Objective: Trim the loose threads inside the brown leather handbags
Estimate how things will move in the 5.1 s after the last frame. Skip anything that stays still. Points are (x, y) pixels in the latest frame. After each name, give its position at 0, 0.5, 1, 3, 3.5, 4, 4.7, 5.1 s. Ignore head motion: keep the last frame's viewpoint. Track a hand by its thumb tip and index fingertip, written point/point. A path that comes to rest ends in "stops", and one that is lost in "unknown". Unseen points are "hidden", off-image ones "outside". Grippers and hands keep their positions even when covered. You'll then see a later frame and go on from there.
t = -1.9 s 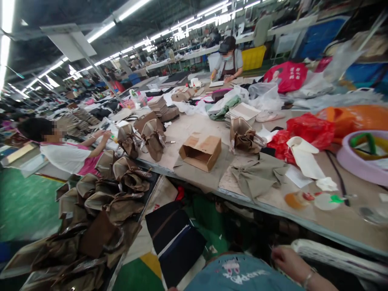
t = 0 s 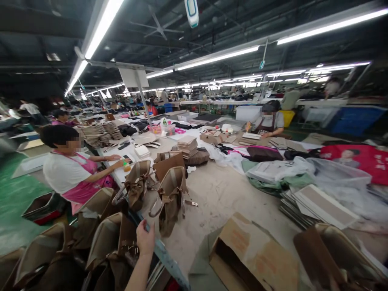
brown leather handbag: (172, 200) (171, 198) (170, 198) (292, 260) (291, 262) (294, 256) (276, 243) (278, 245)
left hand: (153, 223)/(147, 220) (157, 205)/(157, 209) (160, 202)/(161, 207) (244, 252)/(236, 236) (272, 251)/(262, 227) (264, 236)/(266, 224) (254, 222)/(254, 216) (257, 222)/(255, 219)

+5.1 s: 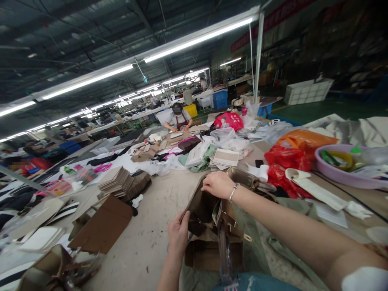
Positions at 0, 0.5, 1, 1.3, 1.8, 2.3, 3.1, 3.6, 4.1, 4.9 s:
brown leather handbag: (211, 212) (213, 214) (213, 214) (213, 214) (212, 214) (213, 213) (213, 210) (220, 208) (229, 208) (213, 208)
left hand: (188, 212)/(190, 209) (190, 213)/(192, 211) (191, 214)/(192, 212) (189, 215)/(191, 212) (185, 209)/(186, 209) (197, 192)/(196, 194) (195, 191)/(195, 197) (200, 180)/(198, 181) unknown
right hand: (201, 188)/(207, 188) (201, 187)/(206, 187) (201, 187)/(204, 184) (200, 188)/(201, 186) (199, 186)/(203, 186) (200, 186)/(204, 184) (207, 176)/(209, 178) (212, 176)/(212, 180) (215, 190)/(217, 170) (221, 231)/(225, 196)

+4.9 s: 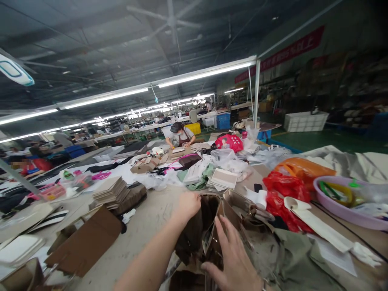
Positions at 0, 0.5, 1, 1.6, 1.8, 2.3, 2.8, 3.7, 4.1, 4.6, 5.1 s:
brown leather handbag: (205, 233) (200, 228) (193, 229) (199, 244) (200, 245) (197, 255) (198, 258) (196, 257) (199, 247) stops
left hand: (200, 198)/(197, 201) (178, 206)/(179, 213) (166, 226)/(165, 235) (202, 229)/(204, 216) (205, 227)/(204, 219) (197, 216)/(194, 216) (197, 213)/(195, 213) (193, 220)/(192, 221) (189, 211)/(188, 214) (189, 209)/(187, 212) (186, 209)/(184, 210)
right hand: (211, 261)/(217, 220) (222, 226)/(218, 202) (212, 213)/(208, 208) (210, 221)/(205, 214) (211, 226)/(206, 215) (209, 216)/(205, 213) (210, 217)/(206, 213) (206, 211)/(211, 216) (207, 209)/(212, 214) (206, 210)/(212, 215) (195, 209)/(202, 211)

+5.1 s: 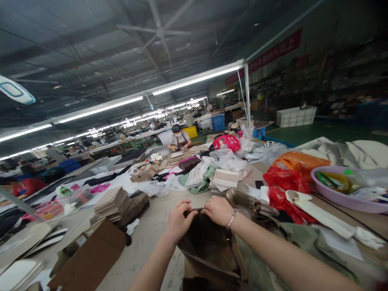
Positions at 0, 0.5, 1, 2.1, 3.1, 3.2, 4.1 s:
brown leather handbag: (211, 247) (210, 245) (209, 247) (205, 249) (211, 250) (212, 251) (216, 254)
left hand: (193, 211)/(191, 212) (182, 223)/(190, 211) (194, 212)/(194, 213) (179, 230)/(180, 205) (183, 215)/(186, 210) (186, 215)/(188, 211) (190, 212)/(191, 214)
right hand: (202, 210)/(209, 211) (206, 213)/(213, 216) (207, 214)/(213, 216) (195, 212)/(203, 213) (203, 215)/(213, 219) (207, 216)/(216, 220) (208, 216)/(217, 223)

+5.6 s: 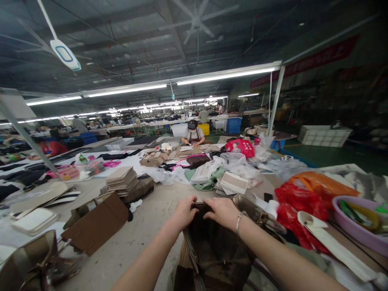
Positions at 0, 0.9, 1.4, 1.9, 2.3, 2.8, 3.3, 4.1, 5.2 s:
right hand: (205, 214)/(206, 205) (208, 207)/(209, 206) (205, 207)/(209, 206) stops

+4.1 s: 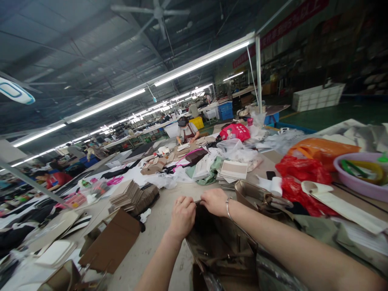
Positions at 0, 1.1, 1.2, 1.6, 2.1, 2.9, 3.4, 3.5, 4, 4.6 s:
brown leather handbag: (222, 244) (223, 242) (223, 241) (222, 242) (224, 239) (223, 237) stops
left hand: (194, 206)/(196, 210) (194, 205)/(197, 206) (194, 205)/(195, 201) (194, 206)/(196, 203) (195, 203)/(197, 201) (194, 206)/(196, 203) stops
right hand: (200, 202)/(205, 203) (202, 202)/(206, 203) (201, 202)/(205, 203) (202, 201)/(205, 203) (202, 201)/(207, 203) (200, 203)/(203, 202) (196, 206)/(197, 206) (197, 205)/(199, 206) (197, 205)/(200, 206) (199, 203)/(202, 204)

